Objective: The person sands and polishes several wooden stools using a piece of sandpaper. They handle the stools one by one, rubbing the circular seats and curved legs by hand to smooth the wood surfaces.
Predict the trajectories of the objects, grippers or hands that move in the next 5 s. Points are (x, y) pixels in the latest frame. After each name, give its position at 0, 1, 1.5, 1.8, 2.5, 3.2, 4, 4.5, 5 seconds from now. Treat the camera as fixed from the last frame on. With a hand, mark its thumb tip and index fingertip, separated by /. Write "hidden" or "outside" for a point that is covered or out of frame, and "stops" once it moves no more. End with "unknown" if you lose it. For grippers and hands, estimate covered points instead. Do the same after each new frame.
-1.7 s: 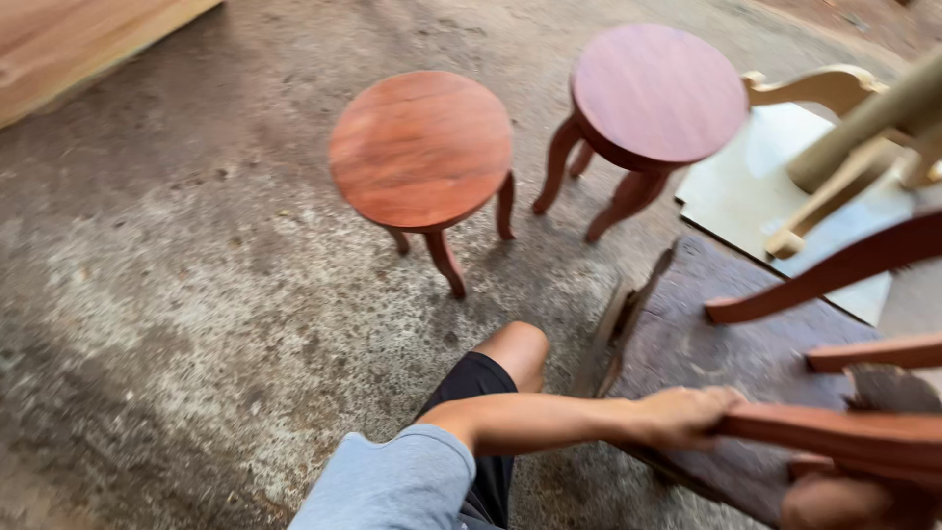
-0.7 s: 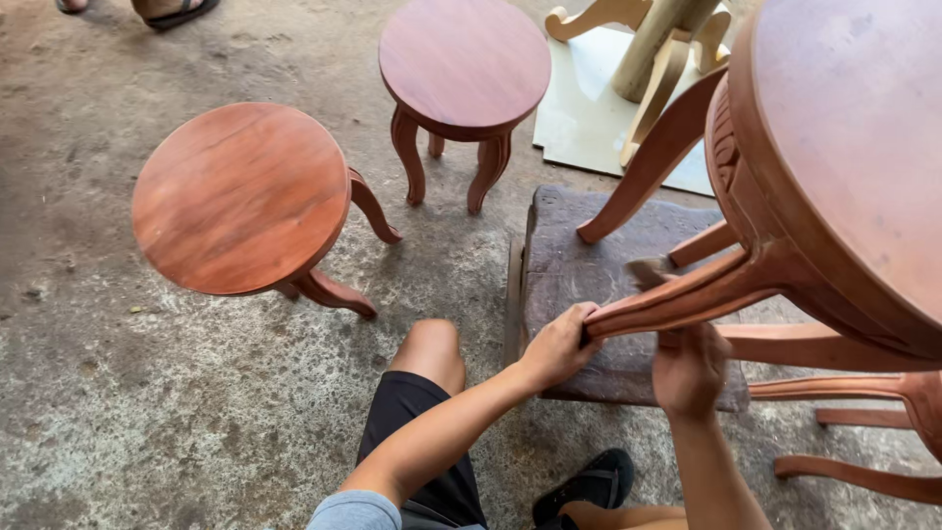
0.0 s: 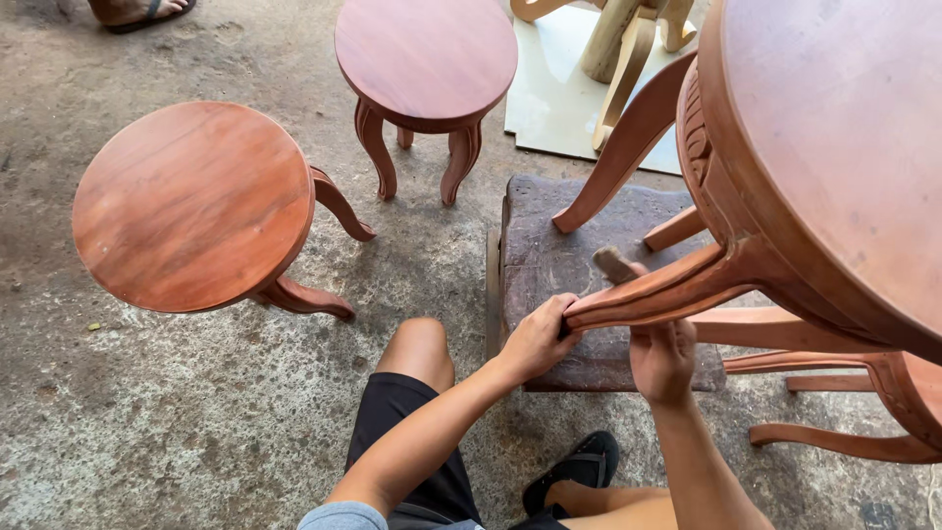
round reddish wooden stool with carved apron: (773, 191) (769, 185) (784, 162) (788, 162) (764, 187) (776, 191) (789, 176) stops
piece of dark sandpaper: (615, 268) (593, 288) stops
right hand: (664, 316)/(638, 298) (576, 320)/(590, 303) stops

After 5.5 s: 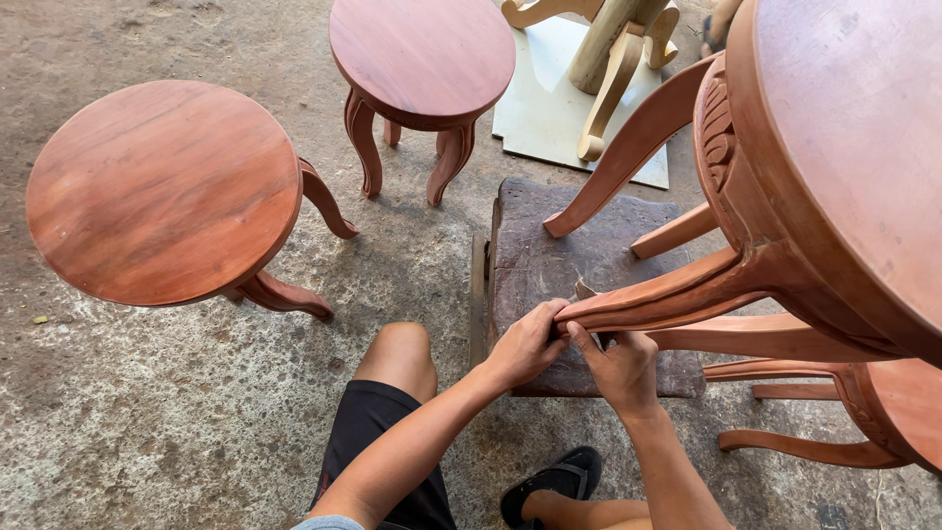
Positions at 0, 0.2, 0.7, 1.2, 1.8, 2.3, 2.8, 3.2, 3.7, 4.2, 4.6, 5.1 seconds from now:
round reddish wooden stool with carved apron: (787, 188) (787, 187) (793, 185) (791, 184) (797, 188) (809, 204) (809, 231) (781, 221) (869, 226) (876, 204) (851, 192) (830, 216)
piece of dark sandpaper: (586, 293) (586, 293) (585, 292) (585, 290) (586, 289) (586, 295) (603, 288) (684, 252) (650, 297) hidden hidden hidden
left hand: (568, 340)/(566, 302) (568, 339)/(566, 301) (569, 339)/(566, 301) (569, 337)/(566, 300) (568, 338)/(567, 301) (567, 343)/(564, 303) (564, 343)/(563, 304) (560, 346)/(562, 308) (677, 292)/(674, 238) (868, 243)/(866, 228) (869, 246)/(883, 215) (868, 262)/(887, 222)
right hand: (571, 327)/(585, 316) (571, 327)/(585, 315) (571, 327)/(587, 314) (571, 325)/(586, 311) (573, 326)/(588, 312) (574, 327)/(589, 313) (609, 330)/(623, 305) (663, 339)/(678, 317) (616, 308)/(623, 290) (674, 280)/(667, 280) (692, 268)/(678, 264) (674, 294)/(664, 295)

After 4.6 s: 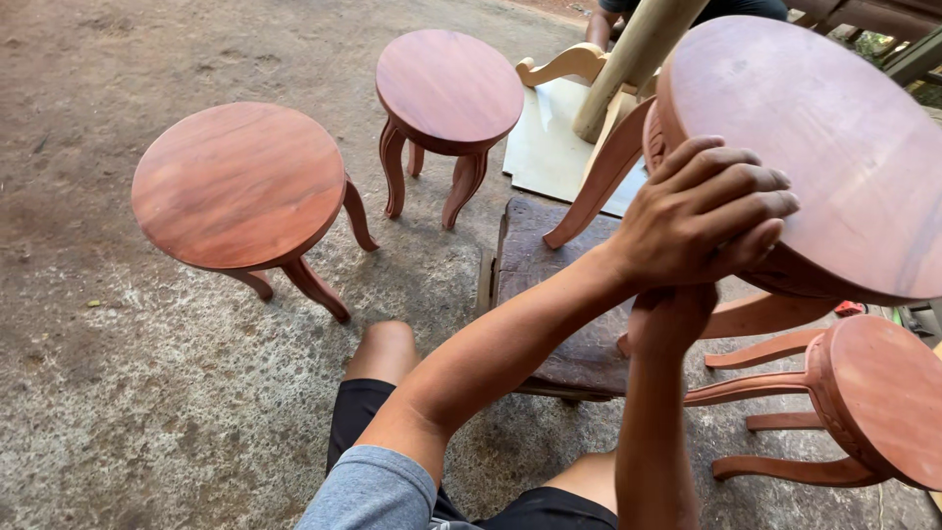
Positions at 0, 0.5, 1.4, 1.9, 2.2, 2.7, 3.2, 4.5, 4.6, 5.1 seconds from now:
round reddish wooden stool with carved apron: (765, 184) (759, 206) (769, 195) (769, 198) (765, 188) (773, 192) (759, 196) (767, 199) (779, 208) (779, 208)
left hand: (778, 220)/(785, 198) (783, 235)/(793, 205) (786, 228)/(799, 200) (779, 231)/(792, 205) (779, 226)/(793, 203) (771, 229)/(778, 201) (774, 272)/(778, 199) (809, 124)/(751, 121) (872, 92)/(800, 107) (884, 127)/(840, 110)
right hand: (672, 269)/(660, 266) (661, 296)/(652, 297) (594, 315)/(578, 322) (609, 309)/(613, 291) (569, 327)/(560, 315) (893, 330)/(873, 312) outside outside outside (914, 145)/(919, 115)

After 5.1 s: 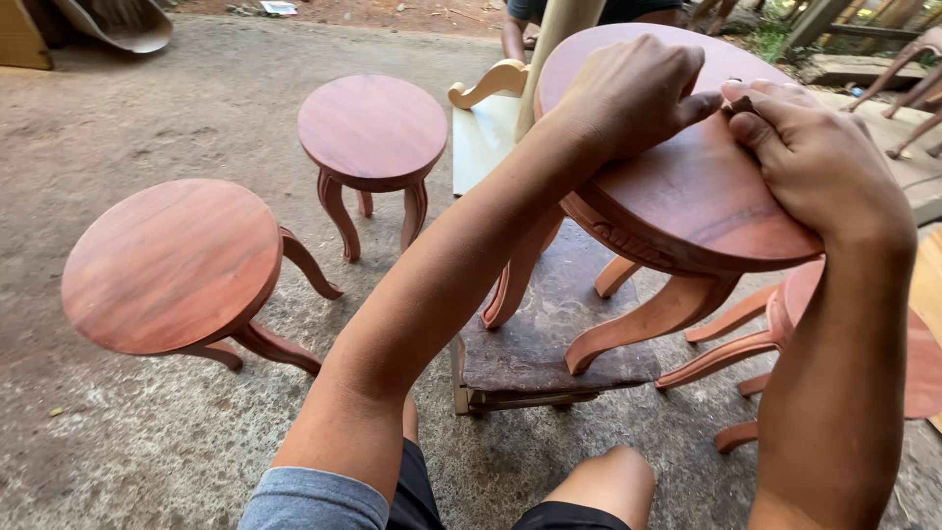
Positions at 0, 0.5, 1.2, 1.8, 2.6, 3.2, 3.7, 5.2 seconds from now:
round reddish wooden stool with carved apron: (662, 191) (662, 191) (662, 191) (662, 191) (662, 191) (662, 191) (662, 191) (665, 172)
left hand: (711, 97)/(675, 87) (716, 89)/(673, 81) (718, 74)/(668, 71) (718, 89)/(673, 77) (715, 92)/(672, 84) (719, 86)/(678, 76) (713, 97)/(669, 82) (564, 182)/(551, 166)
right hand: (730, 110)/(734, 81) (749, 113)/(740, 79) (748, 109)/(738, 82) (741, 116)/(730, 97) (730, 125)/(714, 111) (731, 124)/(707, 121) (722, 124)/(698, 118) (736, 113)/(722, 101)

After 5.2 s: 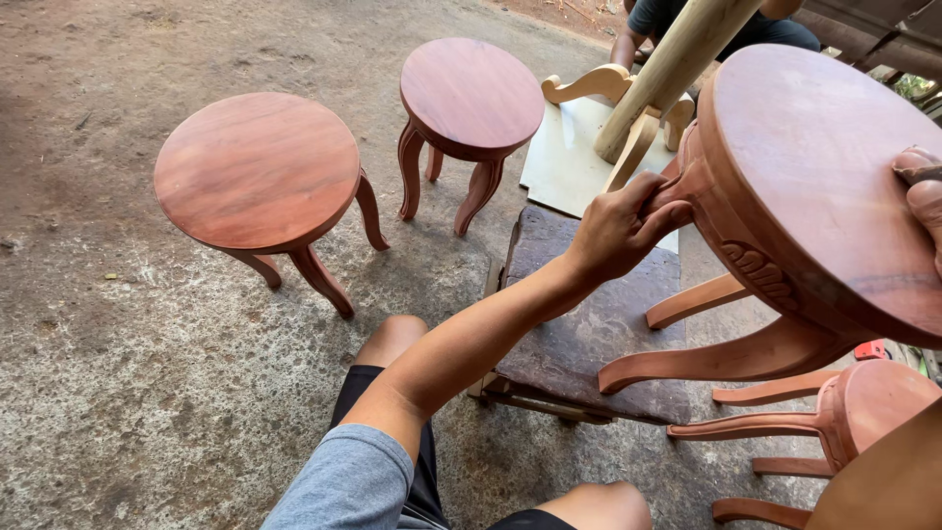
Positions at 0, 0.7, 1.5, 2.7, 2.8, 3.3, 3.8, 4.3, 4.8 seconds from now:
round reddish wooden stool with carved apron: (787, 228) (784, 237) (785, 234) (790, 238) (783, 244) (772, 240) (779, 249) (780, 243) (767, 250)
piece of dark sandpaper: (916, 175) (912, 186) (912, 182) (612, 297) (620, 293) (643, 280) (612, 298) (621, 294) (646, 279)
left hand: (687, 209)/(672, 189) (674, 220)/(660, 197) (681, 240)/(651, 204) (671, 226)/(650, 209) (668, 225)/(646, 207) (663, 234)/(633, 220) (669, 233)/(640, 217) (621, 258)/(610, 232) (605, 271)/(594, 242)
right hand: (907, 185)/(886, 169) (904, 199)/(903, 173) (903, 198)/(888, 181) (617, 305)/(606, 296) (625, 293)/(607, 277) (644, 287)/(637, 270) (601, 302)/(583, 311) (618, 299)/(590, 300) (651, 277)/(636, 262)

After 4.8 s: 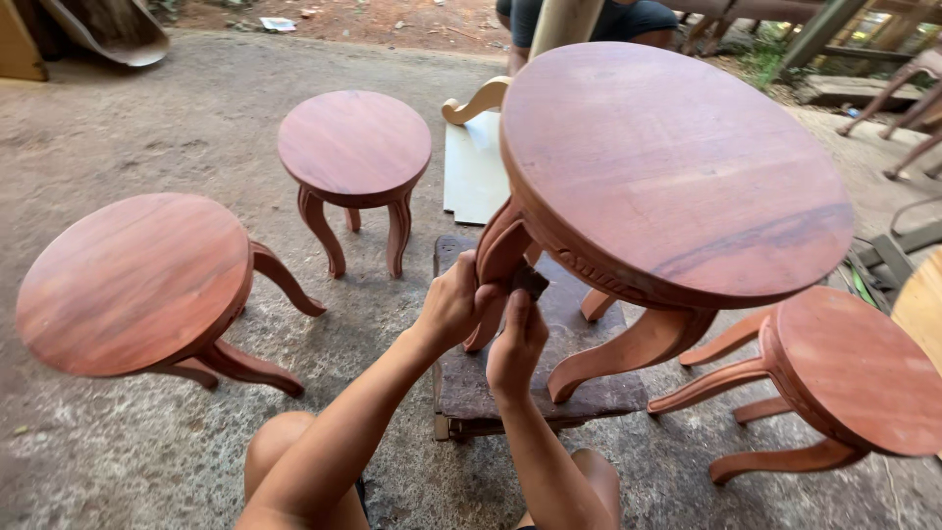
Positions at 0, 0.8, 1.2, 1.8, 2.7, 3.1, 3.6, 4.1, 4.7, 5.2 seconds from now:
piece of dark sandpaper: (530, 281) (523, 293) (505, 330) (501, 329) (495, 340) (482, 358) stops
left hand: (496, 281)/(479, 255) (491, 286)/(482, 265) (492, 294)/(480, 267) (492, 303)/(476, 268) (490, 304)/(477, 268) (482, 297)/(483, 266) (489, 298)/(485, 261) (497, 306)/(486, 265) stops
right hand: (531, 278)/(518, 266) (516, 301)/(496, 301) (492, 336)/(482, 346) (485, 340)/(481, 333) (483, 343)/(484, 351) (467, 353)/(476, 357) (461, 357)/(475, 351) stops

